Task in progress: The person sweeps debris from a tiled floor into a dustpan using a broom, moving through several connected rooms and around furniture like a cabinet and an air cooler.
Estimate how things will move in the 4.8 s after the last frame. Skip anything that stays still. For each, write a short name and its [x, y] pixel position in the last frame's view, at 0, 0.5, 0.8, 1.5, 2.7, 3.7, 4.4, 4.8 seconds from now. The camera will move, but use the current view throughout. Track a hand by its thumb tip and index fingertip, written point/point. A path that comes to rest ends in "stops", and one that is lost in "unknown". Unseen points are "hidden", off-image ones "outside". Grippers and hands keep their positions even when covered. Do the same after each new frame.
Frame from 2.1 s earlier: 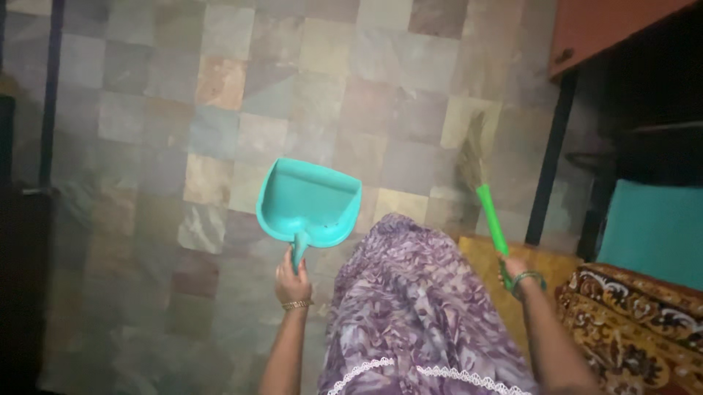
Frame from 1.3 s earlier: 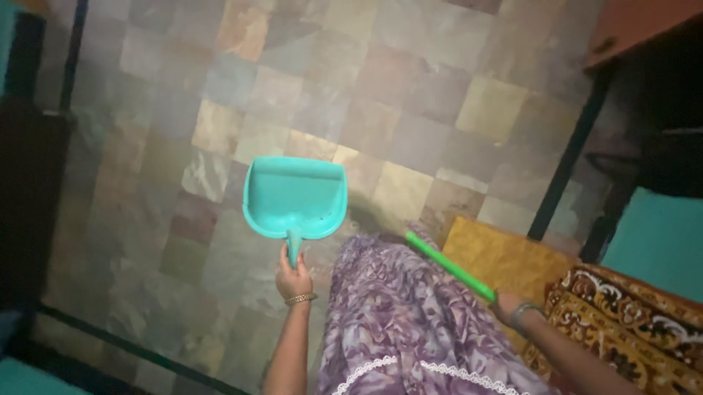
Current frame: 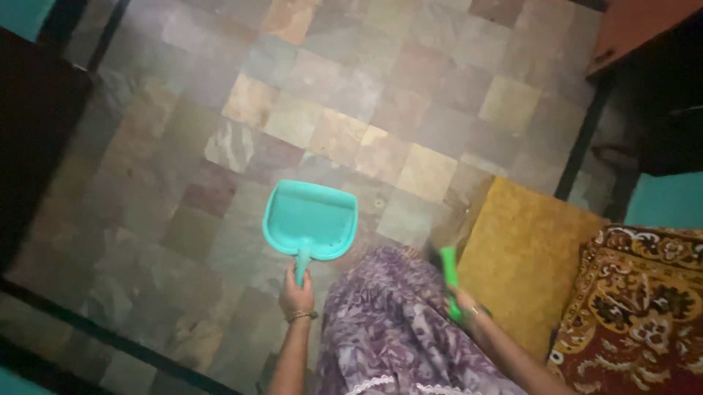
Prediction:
turquoise plastic dustpan: [310, 225] [297, 240] [288, 242] [270, 364] outside outside outside outside
grass broom with green handle: [448, 259] [431, 174] [395, 255] [351, 305] [288, 359] [206, 367] outside [159, 347]
left hand: [307, 272]/[295, 265] [299, 287]/[285, 279] [296, 287]/[280, 282] outside outside outside outside outside
right hand: [444, 279]/[442, 289] [430, 235]/[434, 239] [456, 296]/[466, 292] [410, 282]/[413, 271] [339, 360]/[344, 349] [255, 390]/[269, 380] outside [231, 390]/[230, 371]

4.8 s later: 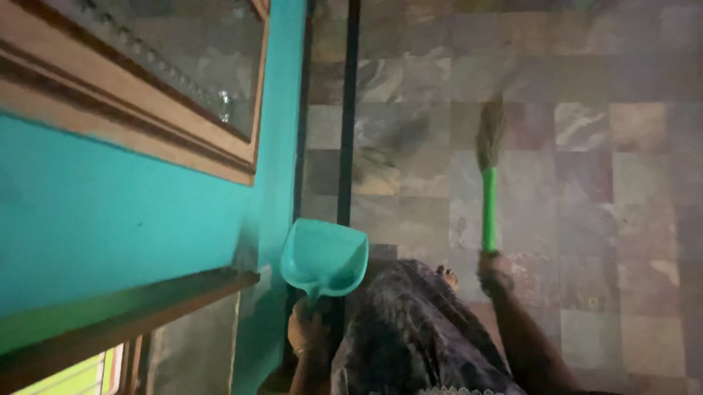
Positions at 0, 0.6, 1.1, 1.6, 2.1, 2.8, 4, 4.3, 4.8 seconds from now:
turquoise plastic dustpan: [323, 261] [334, 231] [325, 230] [315, 231] [307, 202] [310, 142] [296, 66] [306, 51] [310, 5]
grass broom with green handle: [489, 180] [568, 230] [372, 257] [429, 196] [366, 184] [360, 156] [384, 42] [331, 30] outside
left hand: [316, 314]/[310, 302] [322, 270]/[314, 262] [315, 269]/[307, 261] [305, 272]/[297, 262] [299, 239]/[293, 232] [303, 177]/[295, 175] [282, 92]/[279, 90] [285, 79]/[287, 87] [294, 29]/[291, 31]
right hand: [475, 264]/[493, 255] [560, 283]/[566, 295] [412, 281]/[421, 280] [418, 259]/[434, 259] [386, 224]/[399, 218] [371, 173]/[383, 170] [365, 94]/[372, 100] [349, 58]/[367, 43] [364, 38]/[376, 44]

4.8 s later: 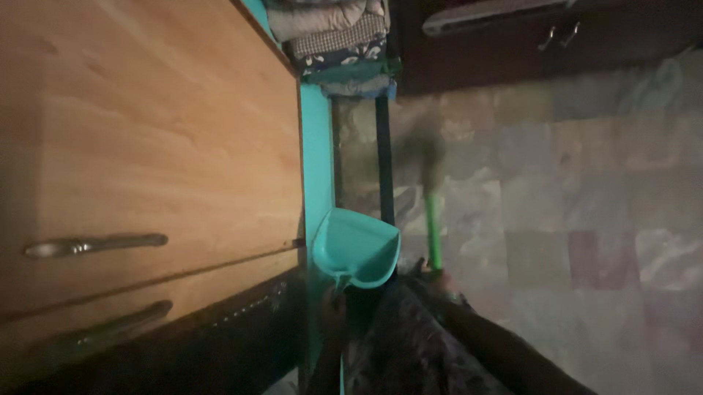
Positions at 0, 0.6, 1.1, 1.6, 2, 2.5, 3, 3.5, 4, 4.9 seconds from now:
turquoise plastic dustpan: [355, 251] [353, 220] [350, 162] [358, 137] [371, 118] [424, 81] [483, 58] [531, 39] [579, 9] [692, 3]
grass broom with green handle: [431, 203] [442, 182] [440, 157] [438, 130] [409, 150] [560, 103] [555, 174] [519, 108] [635, 84] [684, 82]
left hand: [342, 295]/[338, 288] [340, 261]/[339, 259] [332, 200]/[327, 193] [340, 167]/[332, 155] [349, 143]/[344, 133] [396, 103]/[392, 94] [448, 76]/[448, 63] [489, 50]/[493, 39] [526, 15]/outside [638, 5]/outside
right hand: [419, 274]/[432, 271] [432, 238]/[442, 243] [385, 199]/[395, 200] [416, 196]/[430, 193] [438, 159]/[444, 159] [513, 153]/[517, 165] [533, 218]/[533, 231] [521, 147]/[523, 159] [578, 131]/[579, 148] [658, 121]/[661, 133]

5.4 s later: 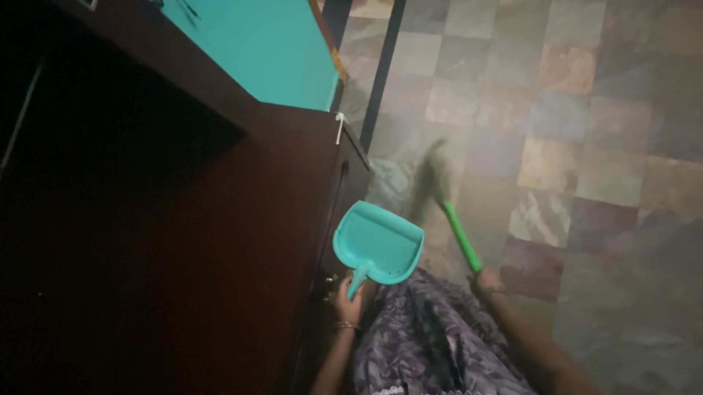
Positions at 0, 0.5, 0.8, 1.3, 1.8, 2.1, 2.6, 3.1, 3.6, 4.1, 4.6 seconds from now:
turquoise plastic dustpan: [377, 246] [380, 203] [379, 172] [365, 135] [352, 102] [345, 82] [335, 73] [334, 76] stops
grass broom with green handle: [449, 211] [454, 197] [428, 181] [422, 135] [425, 111] [392, 115] [436, 64] [382, 101] [416, 59] [423, 132] [419, 126]
left hand: [364, 282]/[352, 273] [362, 237]/[354, 224] [357, 204]/[350, 190] [344, 169]/[337, 159] [338, 138]/[328, 128] [336, 115]/[326, 107] [332, 105]/[321, 99] [327, 107]/[317, 99] [318, 106]/[310, 98] [320, 109]/[313, 98] [319, 112]/[311, 109]
right hand: [464, 276]/[474, 279] [462, 242]/[469, 248] [448, 218]/[457, 214] [440, 192]/[448, 193] [445, 160]/[451, 161] [432, 135]/[433, 134] [448, 110]/[457, 117] [400, 109]/[409, 113] [409, 98]/[412, 112] [444, 167]/[453, 170] [439, 185]/[448, 188]

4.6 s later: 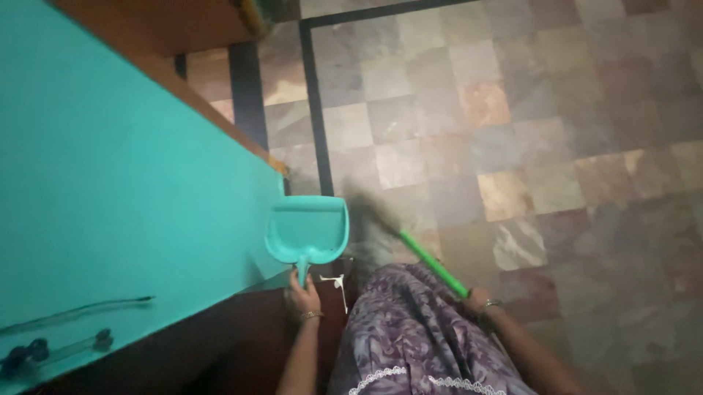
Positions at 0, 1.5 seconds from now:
turquoise plastic dustpan: [306, 234] [353, 224]
grass broom with green handle: [408, 239] [485, 313]
left hand: [307, 276]/[296, 272] [337, 257]/[328, 246]
right hand: [458, 303]/[465, 299] [502, 382]/[511, 377]

